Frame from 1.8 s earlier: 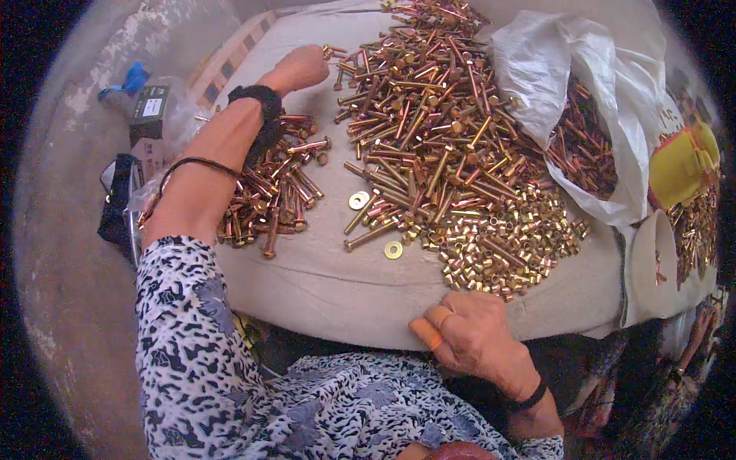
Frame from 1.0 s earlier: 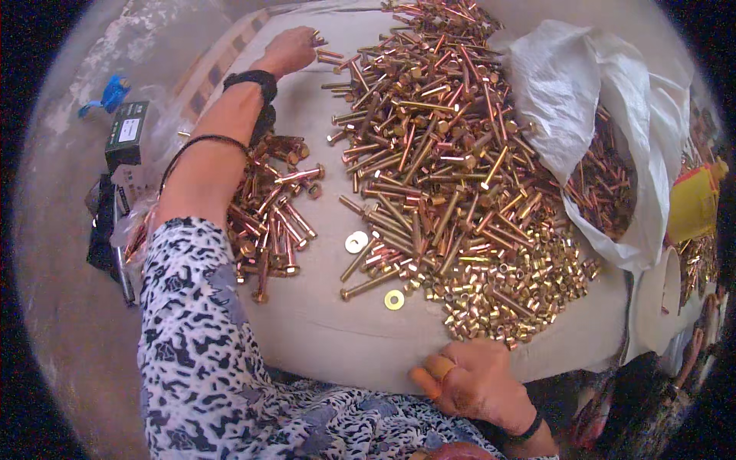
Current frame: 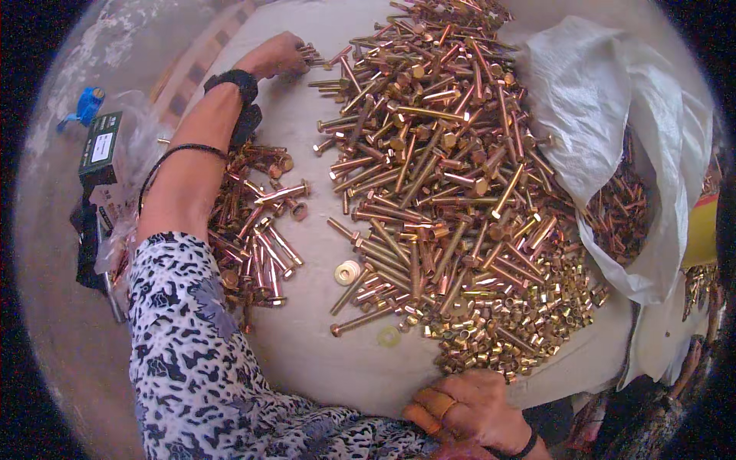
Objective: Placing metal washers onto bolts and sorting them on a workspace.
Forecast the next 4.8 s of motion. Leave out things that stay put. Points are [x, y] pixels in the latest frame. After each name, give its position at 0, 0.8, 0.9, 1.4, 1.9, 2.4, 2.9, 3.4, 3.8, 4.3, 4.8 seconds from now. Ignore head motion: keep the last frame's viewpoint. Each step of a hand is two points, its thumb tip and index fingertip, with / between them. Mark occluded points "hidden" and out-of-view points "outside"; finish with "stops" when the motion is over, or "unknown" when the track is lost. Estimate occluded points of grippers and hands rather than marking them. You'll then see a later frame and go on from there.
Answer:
bunch of brass-coloured bolts: [311, 54] [340, 46] [335, 54] [340, 48] [314, 17] [406, 356] [413, 367] [420, 373] [436, 376] [420, 361] [342, 350]
left hand: [305, 67]/[296, 66] [354, 56]/[328, 64] [347, 60]/[323, 68] [351, 59]/[325, 59] [327, 18]/[323, 30] [417, 366]/[419, 363] [432, 376]/[432, 368] [444, 392]/[445, 372] [450, 400]/[446, 386] [440, 376]/[453, 363] [363, 369]/[365, 348]
right hand: [413, 412]/[429, 408] [413, 413]/[426, 407] [413, 413]/[420, 404] [413, 413]/[417, 405] [409, 398]/[420, 398] [455, 378]/[460, 355] [472, 371]/[473, 350] [467, 377]/[469, 351] [491, 359]/[492, 345] [438, 407]/[446, 403] [493, 378]/[499, 369]

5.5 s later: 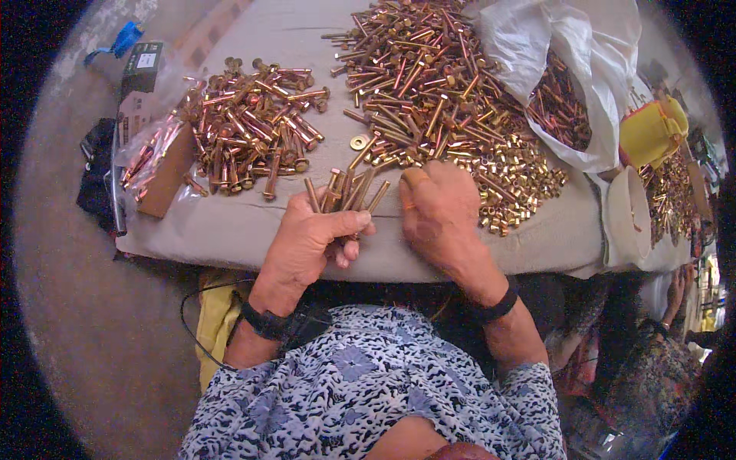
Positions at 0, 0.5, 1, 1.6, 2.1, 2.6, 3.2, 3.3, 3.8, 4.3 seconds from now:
bunch of brass-coloured bolts: [343, 198] [366, 209] [365, 201] [376, 204] [359, 192] [363, 186] [365, 214] [366, 218] [369, 216] [374, 222]
brass-coloured hex bolt: [377, 198] [399, 217] [400, 205] [424, 219] [418, 209] [414, 206] [418, 234] [420, 237] [420, 236] [425, 242]
flat brass washer: [403, 195] [409, 202] [393, 214] [417, 221] [400, 212] [398, 207] [401, 223] [403, 225] [404, 224] [408, 230]
left hand: [366, 215]/[361, 215] [388, 232]/[381, 228] [389, 227]/[387, 218] [405, 223]/[401, 224] [389, 211]/[385, 209] [387, 207]/[383, 207] [394, 225]/[388, 228] [395, 227]/[392, 228] [398, 229]/[394, 230] [402, 237]/[392, 236]
right hand: [409, 191]/[412, 186] [415, 214]/[414, 198] [426, 219]/[428, 189] [444, 213]/[437, 206] [468, 207]/[460, 193] [551, 82]/[551, 80] [559, 57]/[565, 55] [559, 61]/[565, 61] [558, 48]/[564, 48] [555, 49]/[561, 48]

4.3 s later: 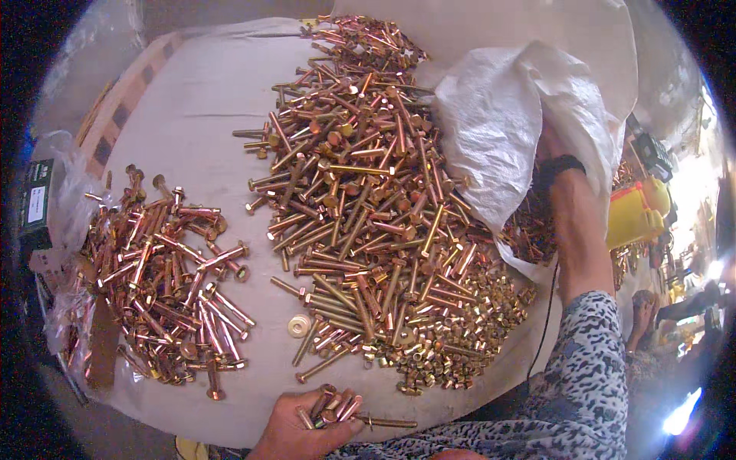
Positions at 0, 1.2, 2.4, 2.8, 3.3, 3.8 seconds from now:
bunch of brass-coloured bolts: [330, 409] [320, 388] [314, 380] [326, 388] [334, 388] [338, 388]
brass-coloured hex bolt: [389, 423] [381, 398] [375, 379] [388, 385] [392, 386] [395, 387]
flat brass washer: [370, 422] [362, 401] [358, 388] [372, 393] [377, 392] [379, 393]
white woven sack: [526, 136] [535, 138] [547, 204] stops
copper-coloured metal sleeve: hidden hidden hidden [478, 292] [490, 345] [449, 360]
left hand: [364, 426]/[352, 417] [351, 404]/[345, 398] [349, 394]/[343, 389] [362, 401]/[356, 395] [366, 400]/[361, 397] [370, 398]/[364, 400]
right hand: [511, 111]/[516, 107] [494, 184]/[490, 162] [507, 290]/[516, 283] [485, 297]/[495, 288] [495, 360]/[491, 328] [464, 360]/[462, 328]

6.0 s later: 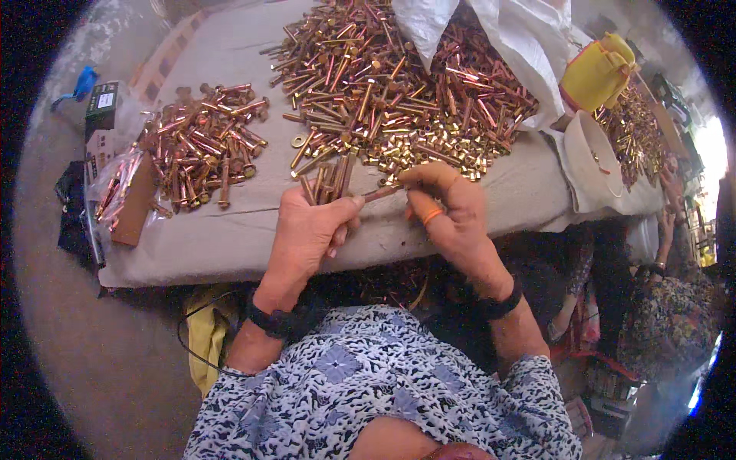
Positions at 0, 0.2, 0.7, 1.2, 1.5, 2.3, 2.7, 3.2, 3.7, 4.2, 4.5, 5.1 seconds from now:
bunch of brass-coloured bolts: [328, 185] [331, 185] [332, 186] [337, 189] [336, 189] [335, 188] [335, 188] [332, 189] [340, 192] [347, 194] [342, 198] [202, 123]
brass-coloured hex bolt: [381, 193] [384, 195] [384, 198] [386, 202] [384, 201] [389, 201] [385, 203] [385, 198] [394, 202] [394, 207] [394, 210] hidden
copper-coloured metal sleeve: [378, 194] [381, 196] [381, 198] [385, 202] [382, 201] [386, 201] [384, 203] [383, 200] [392, 203] [392, 208] [390, 211] hidden
small brass cone nut: [404, 184] [408, 188] [406, 191] [409, 197] [406, 197] [413, 196] [410, 193] [407, 190] [420, 196] [416, 202] [416, 205] hidden
left hand: [360, 199]/[351, 210] [364, 201]/[352, 211] [363, 203]/[354, 211] [364, 207]/[352, 217] [363, 205]/[353, 215] [365, 205]/[353, 217] [365, 205]/[357, 211] [364, 207]/[361, 207] [370, 212]/[365, 213] [371, 213]/[367, 216] [369, 215]/[365, 216] [229, 126]/[226, 138]
right hand: [416, 192]/[407, 179] [410, 196]/[406, 179] [409, 196]/[407, 183] [411, 192]/[413, 192] [410, 207]/[417, 201] [420, 193]/[423, 186] [402, 205]/[408, 192] [406, 193]/[412, 195] [420, 195]/[428, 197] [414, 200]/[426, 208] [416, 206]/[425, 201] [408, 188]/[421, 196]

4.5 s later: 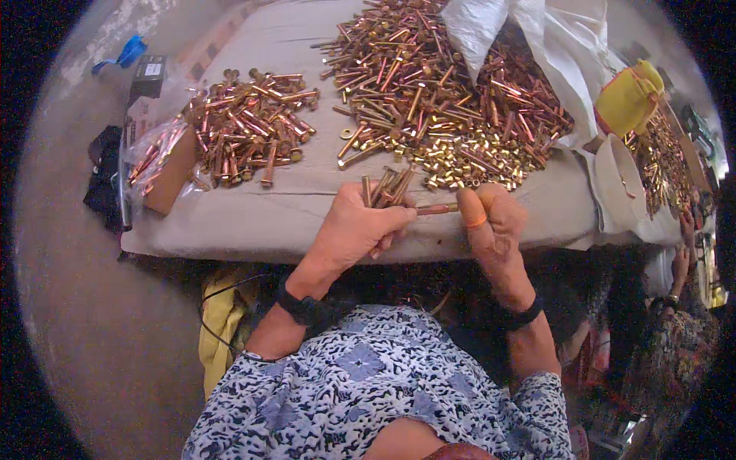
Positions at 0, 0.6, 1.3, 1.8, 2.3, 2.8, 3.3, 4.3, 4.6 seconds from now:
bunch of brass-coloured bolts: [388, 191] [260, 99] [331, 175] [360, 187] [368, 194] [324, 178] [291, 179] [297, 185] [313, 191]
brass-coloured hex bolt: hidden hidden [353, 166] [387, 178] [397, 189] [362, 166] [324, 164] [326, 177] [347, 186]
left hand: [413, 211]/[407, 211] [287, 105]/[282, 117] [354, 188]/[348, 199] [382, 198]/[373, 213] [391, 206]/[378, 216] [353, 183]/[348, 194] [315, 181]/[314, 196] [314, 190]/[306, 200] [341, 198]/[333, 204]
right hand: [457, 208]/[465, 204] [452, 188]/[463, 198] [474, 163]/[473, 155] [512, 158]/[511, 149] [560, 174]/[559, 167] [506, 166]/[508, 154] [410, 168]/[400, 145] [358, 159]/[359, 156] [386, 171]/[390, 162]

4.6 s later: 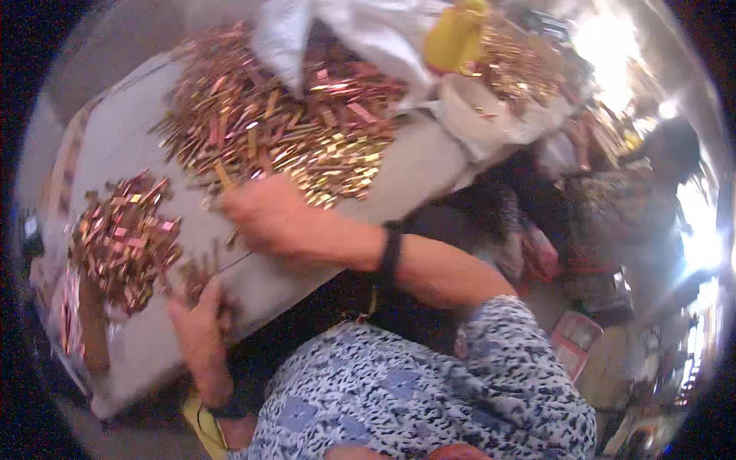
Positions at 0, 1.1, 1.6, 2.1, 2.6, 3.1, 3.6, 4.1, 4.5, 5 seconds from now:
bunch of brass-coloured bolts: [192, 279] [252, 264] [235, 260] [240, 266] [262, 259] [261, 263] [223, 271] [225, 268] [249, 264] [258, 266]
brass-coloured hex bolt: [216, 259] [279, 250] [264, 243] [271, 252] [297, 244] [298, 261] [264, 253] [266, 250] [292, 252] [299, 257]
flat brass washer: hidden [283, 232] [264, 255] [276, 256] [289, 256] [292, 266] hidden hidden hidden hidden
copper-coloured metal sleeve: hidden hidden hidden hidden [318, 205] [301, 258] [262, 254] [265, 252] [290, 254] [298, 258]
small brass cone nut: hidden hidden hidden hidden hidden hidden hidden [322, 208] [312, 229] [314, 244]
left hand: [217, 273]/[214, 280] [273, 268]/[271, 280] [259, 261]/[253, 265] [268, 263]/[262, 266] [282, 265]/[283, 271] [286, 267]/[287, 264] [251, 269]/[253, 272] [252, 265]/[252, 269] [274, 266]/[274, 271] [281, 268]/[280, 274]
right hand: [246, 223]/[244, 214] [295, 241]/[285, 229] [334, 121]/[350, 120] [339, 142]/[342, 120] [321, 200]/[311, 184] [307, 256]/[315, 250] [340, 186]/[334, 182] [326, 214]/[332, 202] [325, 232]/[311, 221] [323, 247]/[314, 238]

